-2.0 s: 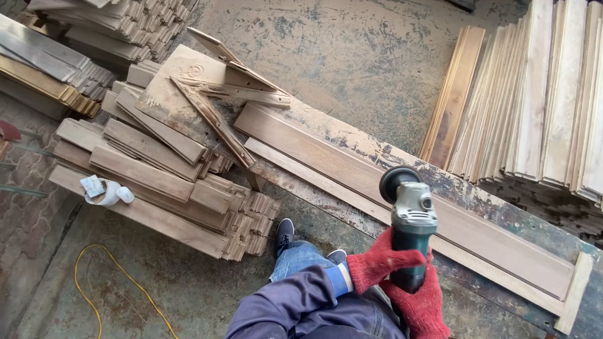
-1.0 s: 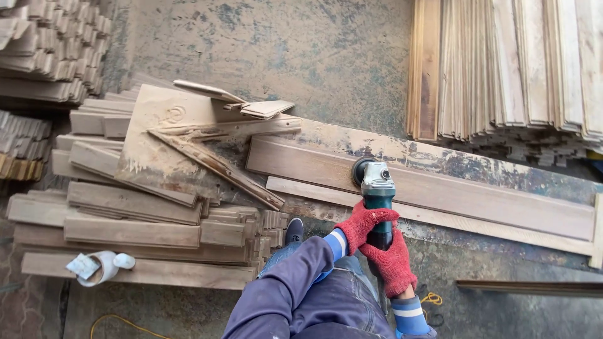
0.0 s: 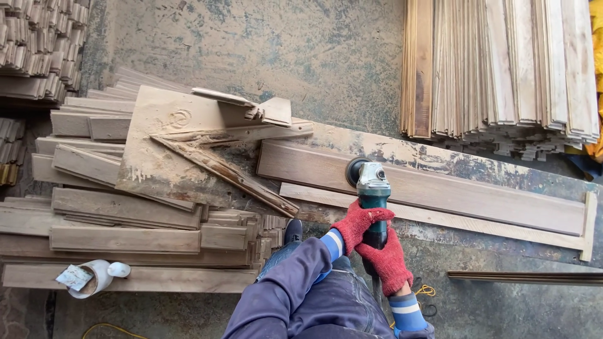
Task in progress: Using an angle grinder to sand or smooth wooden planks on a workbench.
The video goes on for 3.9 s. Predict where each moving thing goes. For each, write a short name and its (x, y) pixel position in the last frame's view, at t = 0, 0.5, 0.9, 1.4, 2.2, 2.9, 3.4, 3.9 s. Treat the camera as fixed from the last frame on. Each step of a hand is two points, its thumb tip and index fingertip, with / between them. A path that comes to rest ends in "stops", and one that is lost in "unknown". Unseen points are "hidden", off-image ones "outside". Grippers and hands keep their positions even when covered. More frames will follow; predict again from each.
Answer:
teal and silver angle grinder: (373, 200) (349, 190) (328, 182) (299, 176) (304, 173) (416, 200) (433, 208) (398, 197)
left hand: (389, 216)/(384, 207) (364, 206)/(360, 197) (350, 194)/(338, 187) (320, 181)/(311, 178) (325, 180)/(314, 176) (438, 219)/(422, 207) (459, 227)/(440, 216) (424, 216)/(406, 204)
right hand: (359, 248)/(375, 230) (339, 241)/(354, 223) (314, 232)/(337, 214) (293, 226)/(314, 203) (299, 222)/(317, 201) (388, 239)/(407, 234) (401, 242)/(420, 242) (371, 239)/(392, 232)

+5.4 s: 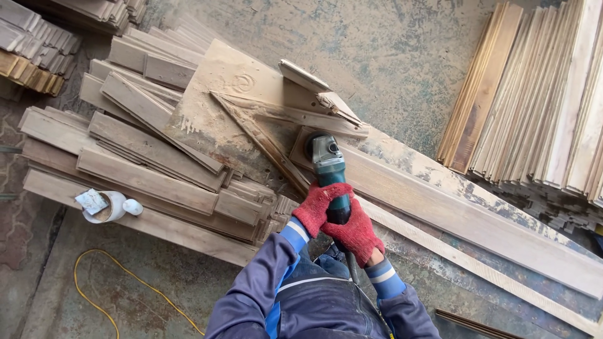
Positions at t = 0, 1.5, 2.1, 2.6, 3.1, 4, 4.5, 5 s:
teal and silver angle grinder: (332, 174) (367, 190) (409, 213) (354, 197) (333, 186) (335, 187) (351, 200) (358, 198)
left hand: (355, 185)/(339, 176) (390, 207)/(376, 197) (435, 233)/(414, 218) (381, 212)/(361, 200) (354, 197)/(341, 191) (358, 198)/(342, 189) (374, 212)/(359, 201) (372, 215)/(366, 202)
right hand: (315, 226)/(338, 205) (346, 239)/(368, 223) (377, 253)/(400, 245) (332, 249)/(355, 229) (317, 237)/(340, 214) (320, 240)/(343, 215) (332, 255)/(354, 232) (349, 254)/(361, 229)

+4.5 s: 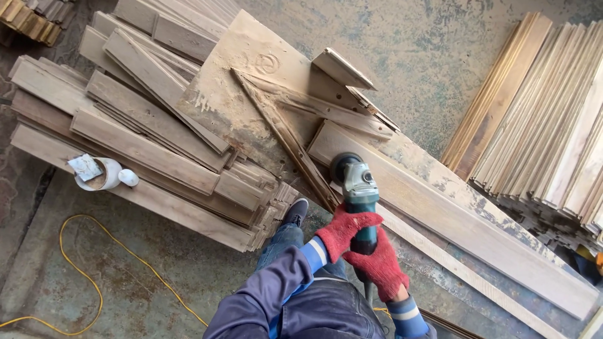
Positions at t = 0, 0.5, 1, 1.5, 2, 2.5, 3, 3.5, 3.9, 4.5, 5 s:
teal and silver angle grinder: (360, 202) (367, 200) (341, 179) (403, 223) (338, 168) (426, 224) (384, 207) (344, 187) (335, 182) (348, 194) (388, 211)
left hand: (384, 217)/(367, 203) (382, 219)/(375, 205) (357, 196)/(355, 192) (418, 243)/(412, 229) (364, 178)/(346, 172) (442, 247)/(433, 233) (399, 226)/(393, 215) (372, 204)/(352, 192) (333, 183)/(340, 183) (362, 211)/(350, 199) (405, 230)/(400, 215)
right hand: (334, 255)/(358, 234) (351, 256)/(365, 231) (333, 235)/(349, 203) (376, 271)/(392, 254) (323, 218)/(345, 193) (392, 269)/(406, 257) (358, 258)/(374, 237) (321, 240)/(347, 216) (314, 234)/(338, 213) (334, 251)/(347, 220) (366, 261)/(381, 240)

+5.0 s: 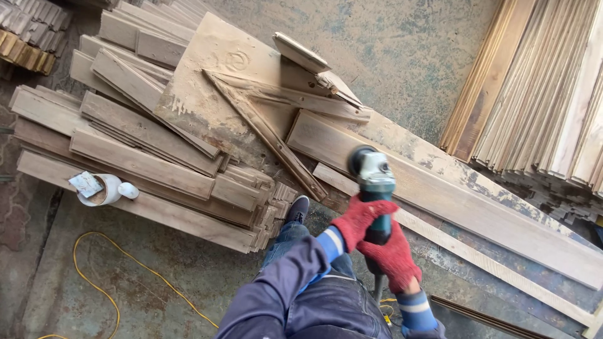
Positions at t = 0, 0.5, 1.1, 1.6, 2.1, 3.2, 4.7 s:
teal and silver angle grinder: (375, 193) (350, 184) (353, 180) (308, 192) (305, 194) (352, 222) (358, 191)
long wide wooden plank: (441, 200) (441, 200) (441, 200) (448, 197) (438, 202) (449, 201) (420, 202)
left hand: (393, 209)/(388, 196) (373, 193)/(360, 185) (371, 189)/(364, 181) (322, 208)/(323, 187) (295, 183)/(309, 171) (363, 227)/(358, 208) (374, 205)/(366, 195)
right hand: (359, 246)/(373, 224) (331, 238)/(354, 213) (334, 235)/(356, 213) (426, 217)/(457, 179) (449, 217)/(479, 190) (464, 232)/(485, 194) (373, 242)/(384, 210)

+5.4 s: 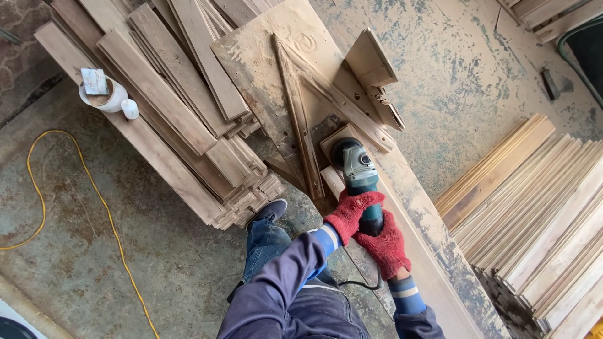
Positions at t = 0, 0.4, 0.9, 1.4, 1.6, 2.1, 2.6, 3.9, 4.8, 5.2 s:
teal and silver angle grinder: (363, 186) (361, 181) (373, 206) (345, 174) (349, 176) (352, 184) (394, 252) (420, 284) (421, 273) (419, 276)
left hand: (384, 193)/(368, 185) (381, 191)/(367, 183) (388, 217)/(378, 210) (363, 184)/(353, 176) (363, 185)/(353, 178) (344, 183)/(352, 189) (396, 282)/(394, 259) (416, 323)/(409, 295) (422, 311)/(414, 287) (420, 312)/(413, 287)
right hand: (352, 232)/(374, 211) (350, 228)/(373, 207) (361, 256)/(383, 234) (335, 222)/(359, 200) (332, 227)/(358, 208) (322, 218)/(349, 217) (350, 272)/(371, 279) (374, 283)/(386, 296) (376, 279)/(389, 289) (375, 282)/(390, 292)

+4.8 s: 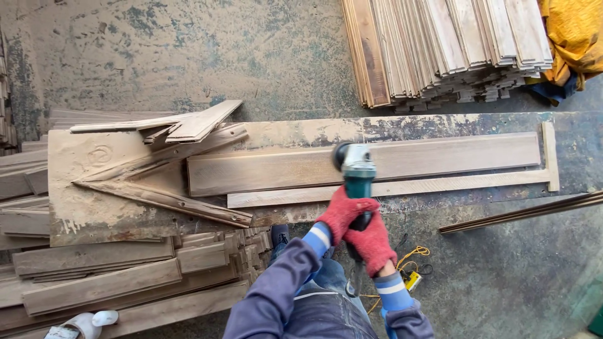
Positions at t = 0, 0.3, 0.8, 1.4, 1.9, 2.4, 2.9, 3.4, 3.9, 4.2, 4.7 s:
teal and silver angle grinder: (358, 179) (361, 181) (314, 181) (332, 182) (392, 178) (314, 178) (241, 183) (332, 177) (287, 183) (334, 182) (350, 187)
left hand: (384, 207)/(367, 193) (385, 208)/(368, 193) (341, 201)/(325, 190) (360, 202)/(343, 190) (417, 203)/(396, 188) (343, 197)/(325, 185) (266, 193)/(257, 188) (354, 200)/(338, 187) (317, 195)/(302, 188) (363, 202)/(349, 191) (377, 208)/(357, 196)
right hand: (336, 228)/(358, 213) (339, 229)/(362, 213) (298, 234)/(323, 211) (322, 232)/(342, 210) (375, 225)/(394, 212) (305, 232)/(326, 209) (245, 240)/(263, 211) (313, 231)/(336, 208) (286, 236)/(305, 206) (323, 235)/(343, 211) (334, 236)/(354, 216)

